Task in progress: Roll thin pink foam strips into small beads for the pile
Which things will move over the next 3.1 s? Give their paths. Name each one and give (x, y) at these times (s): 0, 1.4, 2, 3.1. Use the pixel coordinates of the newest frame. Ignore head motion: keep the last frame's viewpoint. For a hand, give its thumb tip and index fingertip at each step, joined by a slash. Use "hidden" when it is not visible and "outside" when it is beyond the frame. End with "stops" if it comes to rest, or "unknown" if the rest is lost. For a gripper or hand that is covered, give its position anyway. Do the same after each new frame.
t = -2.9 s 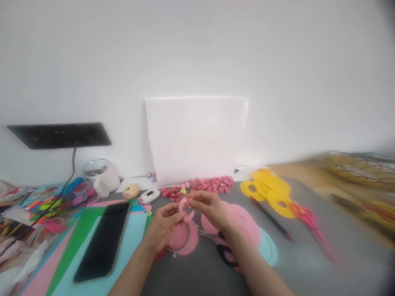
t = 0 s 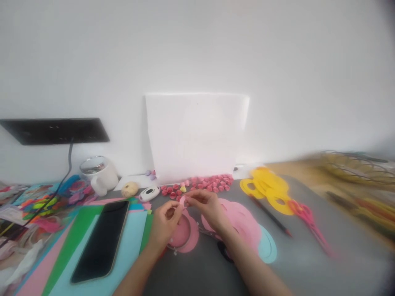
left hand: (185, 205)/(185, 211) (178, 202)/(181, 207) (180, 204)/(178, 203) (181, 205)/(180, 205)
right hand: (187, 200)/(186, 198) (182, 214)/(181, 203) (186, 205)/(179, 206) (184, 205)/(183, 197)

